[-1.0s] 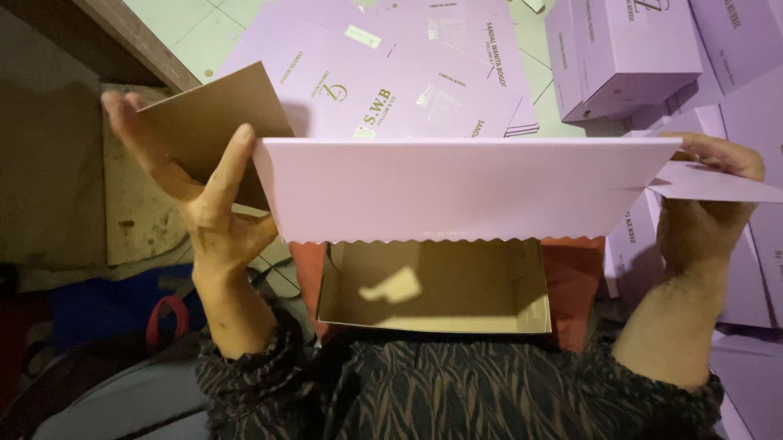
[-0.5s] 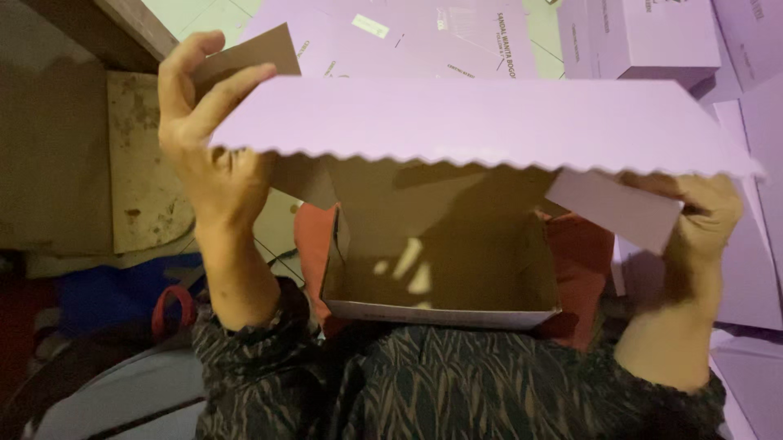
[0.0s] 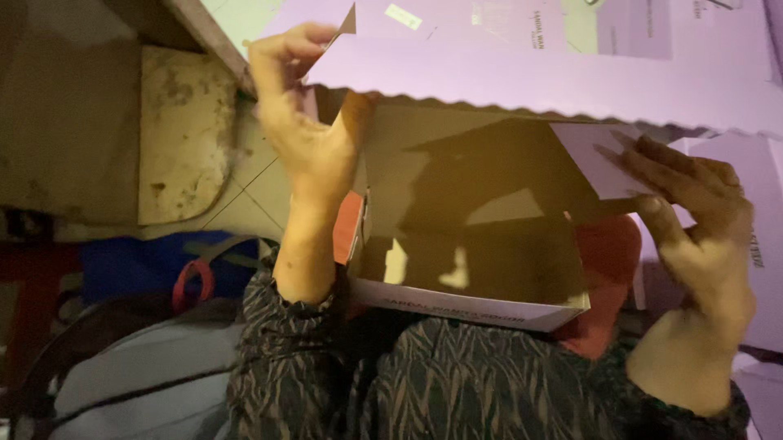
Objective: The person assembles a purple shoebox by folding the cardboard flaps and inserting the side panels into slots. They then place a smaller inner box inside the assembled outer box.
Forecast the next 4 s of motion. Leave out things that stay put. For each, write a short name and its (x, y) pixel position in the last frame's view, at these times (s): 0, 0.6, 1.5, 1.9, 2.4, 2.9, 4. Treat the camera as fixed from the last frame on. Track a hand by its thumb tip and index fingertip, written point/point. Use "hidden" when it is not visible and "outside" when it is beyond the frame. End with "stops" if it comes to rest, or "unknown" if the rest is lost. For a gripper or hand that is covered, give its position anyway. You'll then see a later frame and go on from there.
purple cardboard shoebox: (477, 183) (473, 193) (465, 196) (472, 188) (471, 190) (486, 207) (497, 240)
left hand: (379, 80)/(320, 52) (343, 114)/(325, 25) (276, 192)/(321, 74) (354, 197)/(385, 120) (382, 170)/(383, 138) (380, 124)/(381, 120) (406, 182)/(415, 171)
right hand: (622, 197)/(628, 156) (693, 158)/(649, 131) (698, 75)/(649, 75) (670, 41)/(629, 52) (709, 133)/(617, 145) (708, 83)/(610, 118) (605, 162)/(589, 153)

